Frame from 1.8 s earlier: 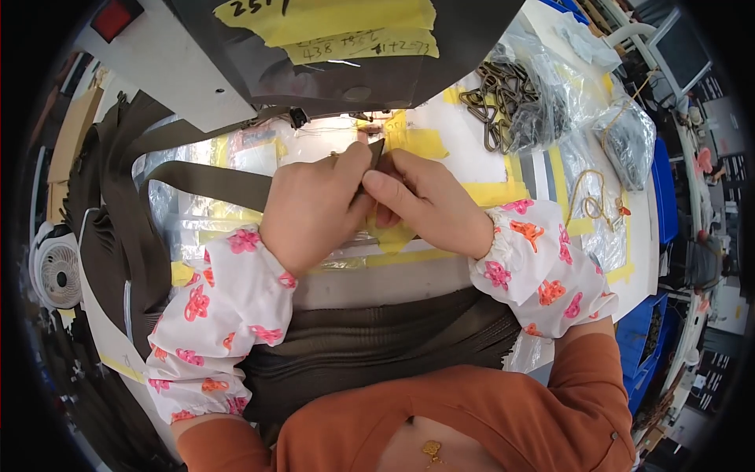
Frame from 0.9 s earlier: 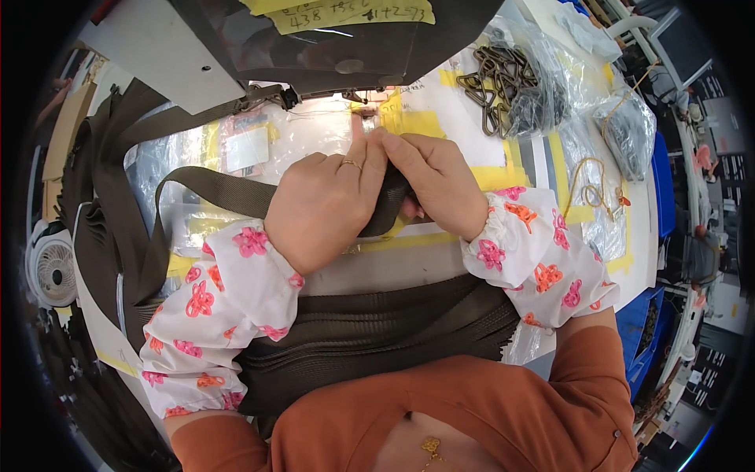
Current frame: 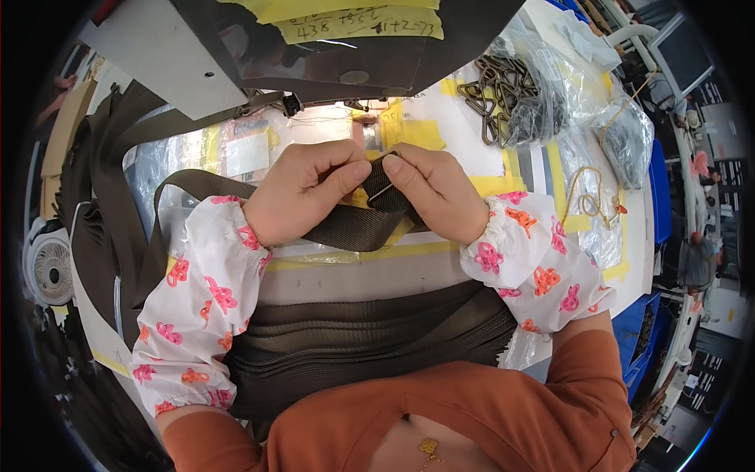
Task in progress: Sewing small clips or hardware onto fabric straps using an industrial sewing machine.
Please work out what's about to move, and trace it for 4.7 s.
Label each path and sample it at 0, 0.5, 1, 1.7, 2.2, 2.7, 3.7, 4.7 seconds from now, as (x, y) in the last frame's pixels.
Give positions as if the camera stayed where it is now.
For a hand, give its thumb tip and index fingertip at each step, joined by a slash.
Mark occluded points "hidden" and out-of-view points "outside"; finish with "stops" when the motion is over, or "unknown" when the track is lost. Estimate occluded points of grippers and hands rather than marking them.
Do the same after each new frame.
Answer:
dark olive webbing strap: (212, 185) (240, 177) (247, 154) (278, 123) (242, 123) (238, 114) (215, 126) (220, 129)
bronze metal snap hook: (381, 192) (437, 198) (408, 132) (401, 129) (383, 145) (379, 128) (391, 133) hidden
left hand: (367, 174)/(361, 186) (342, 187)/(350, 164) (341, 157)/(349, 130) (340, 165)/(355, 135) (346, 167)/(356, 145) (342, 167)/(358, 143) (339, 156)/(363, 141) (339, 148)/(348, 135)
right hand: (388, 159)/(390, 179) (398, 128)/(376, 153) (394, 130)/(401, 125) (392, 146)/(385, 112) (391, 152)/(389, 136) (397, 156)/(385, 140) (401, 151)/(389, 140) (405, 153)/(386, 140)

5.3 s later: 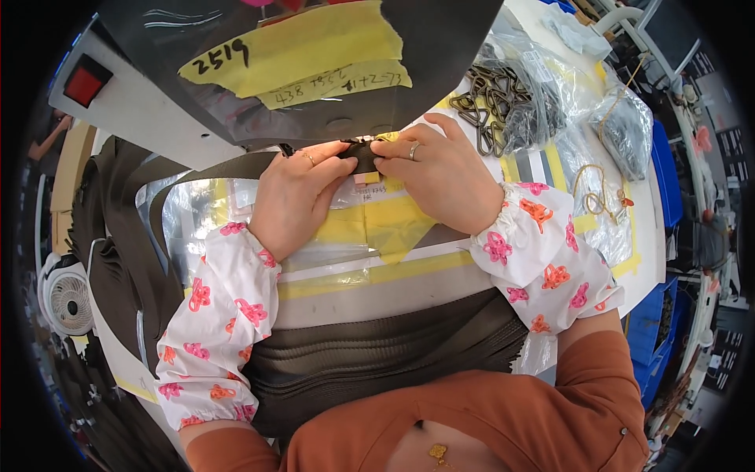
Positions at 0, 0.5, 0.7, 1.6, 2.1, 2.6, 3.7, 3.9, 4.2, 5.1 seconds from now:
dark olive webbing strap: (224, 168) (225, 157) (184, 174) (233, 165) (239, 164) (181, 172) (200, 168) (175, 173) (185, 168) (185, 168)
left hand: (339, 174)/(348, 161) (339, 161)/(347, 151) (334, 152)/(343, 141) (348, 190)/(350, 182) (335, 185)/(348, 176) (327, 152)/(352, 142) (159, 159)/(150, 165) (133, 181)/(128, 177) (232, 241)/(228, 235) (374, 271)/(362, 248)
right hand: (409, 174)/(385, 163) (404, 157)/(391, 153) (402, 146)/(385, 142) (409, 180)/(383, 168) (398, 177)/(387, 171) (398, 153)/(385, 151) (280, 213)/(283, 203) (251, 199)/(254, 196) (406, 298)/(404, 275) (399, 247)/(405, 237)

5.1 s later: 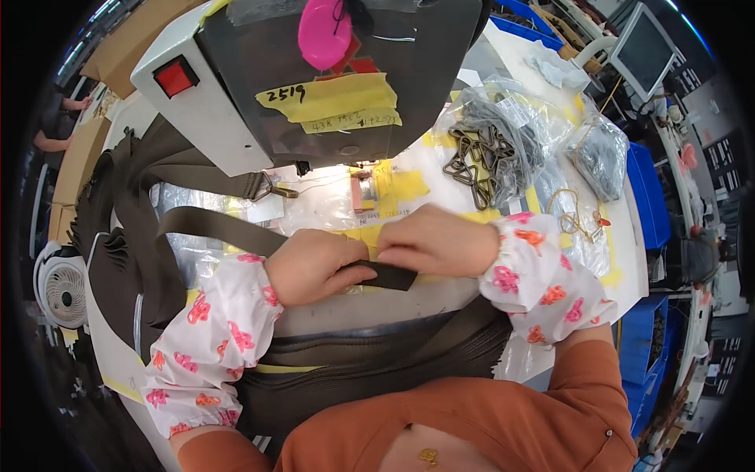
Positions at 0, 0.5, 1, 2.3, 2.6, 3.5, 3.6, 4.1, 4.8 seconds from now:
dark olive webbing strap: (230, 229) (209, 228) (210, 217) (230, 228) (228, 230) (224, 232) (221, 233) (259, 216) (271, 202)
bronze metal snap hook: hidden (457, 157) (378, 207) (376, 233) (376, 232) (374, 234) (374, 235) (415, 229) (404, 200)
left hand: (364, 281)/(354, 261) (344, 230)/(335, 232) (343, 217)/(332, 217) (360, 213)/(360, 204) (359, 214)/(360, 196) (362, 215)/(353, 226) (362, 215)/(353, 224) (381, 264)/(392, 244) (345, 212)/(355, 194)
right hand: (386, 259)/(392, 251) (461, 150)/(464, 142) (376, 210)/(379, 198) (377, 206)/(371, 233) (377, 204)/(371, 231) (377, 209)/(379, 217) (377, 207)/(380, 217) (391, 169)/(377, 188) (375, 213)/(385, 167)

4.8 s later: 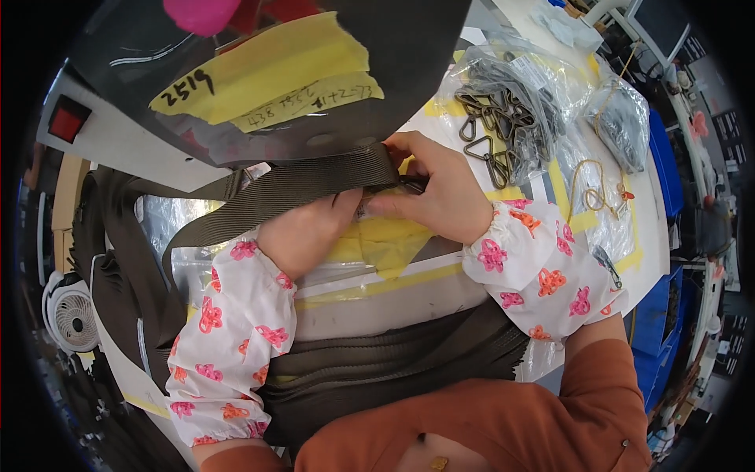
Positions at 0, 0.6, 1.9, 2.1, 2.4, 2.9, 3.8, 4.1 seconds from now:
dark olive webbing strap: (254, 203) (262, 204) (183, 193) (192, 191) (216, 187) (211, 185) (168, 187) (150, 220)
bronze metal snap hook: (409, 182) (395, 167) (378, 163) (370, 152) (379, 153) hidden hidden hidden
left hand: (340, 202)/(350, 180) (348, 215)/(353, 187) (335, 199)/(348, 180) (330, 197)/(352, 177) (337, 204)/(362, 177) (330, 193)/(343, 175) (316, 167)/(331, 152) (313, 175)/(328, 162)
right hand: (375, 201)/(382, 144) (379, 188)/(372, 150) (390, 183)/(375, 169) (389, 189)/(376, 172) (395, 192)/(381, 174) (394, 186)/(379, 170) (391, 155)/(376, 146) (388, 167)/(368, 154)

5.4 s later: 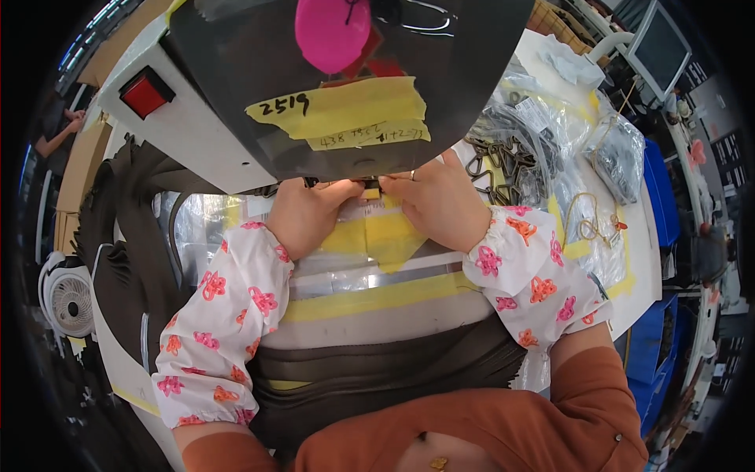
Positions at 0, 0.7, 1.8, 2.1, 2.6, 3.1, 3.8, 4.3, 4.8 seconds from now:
dark olive webbing strap: (179, 203) (194, 187) (184, 182) stops
dark olive webbing strap: hidden hidden hidden (328, 326) (229, 248) (226, 246) (215, 251) (232, 244) (235, 243)
bronze metal snap hook: hidden hidden hidden hidden hidden (492, 156) (406, 239) (402, 241) (397, 242)
left hand: (339, 195)/(356, 185) (192, 174)/(195, 183) (247, 289)/(245, 279) (275, 309)/(268, 310) (369, 294)/(368, 275) (392, 268)/(383, 263) (377, 237)/(369, 239) (375, 239)/(368, 223) (378, 223)/(379, 205)
right hand: (404, 196)/(391, 187) (402, 189)/(389, 180) (415, 336)/(412, 318) (417, 340)/(423, 315) (404, 271)/(415, 265) (500, 155)/(502, 145) (400, 239)/(405, 223) (381, 229)/(379, 239) (399, 213)/(392, 242)

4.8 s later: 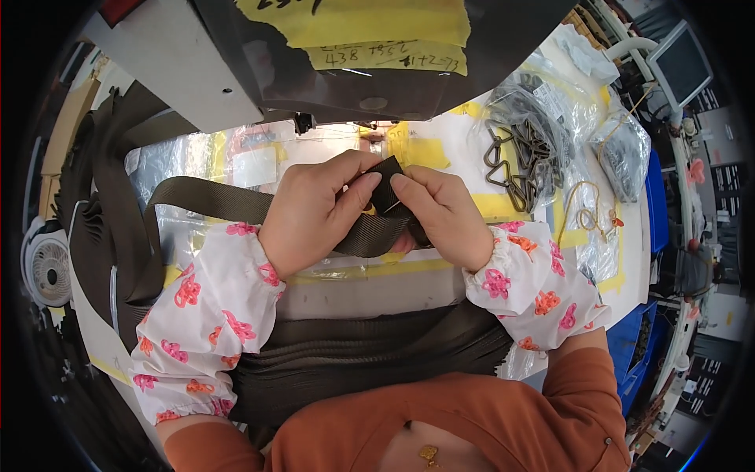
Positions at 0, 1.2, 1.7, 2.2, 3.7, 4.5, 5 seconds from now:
dark olive webbing strap: (212, 198) (208, 204) (256, 189) (269, 160) (251, 139) (221, 152) (230, 141)
bronze metal snap hook: (393, 206) (387, 201) (439, 228) (428, 167) hidden (400, 149) (394, 148)
left hand: (374, 183)/(377, 163) (369, 172)/(365, 169) (349, 189)/(355, 169) (343, 171)/(354, 143) (366, 221)/(384, 192) (333, 176)/(366, 160) (345, 173)/(361, 155)
right hand: (398, 174)/(387, 206) (393, 169)/(392, 190) (397, 161)/(378, 189) (391, 167)/(402, 134) (404, 176)/(390, 156) stops

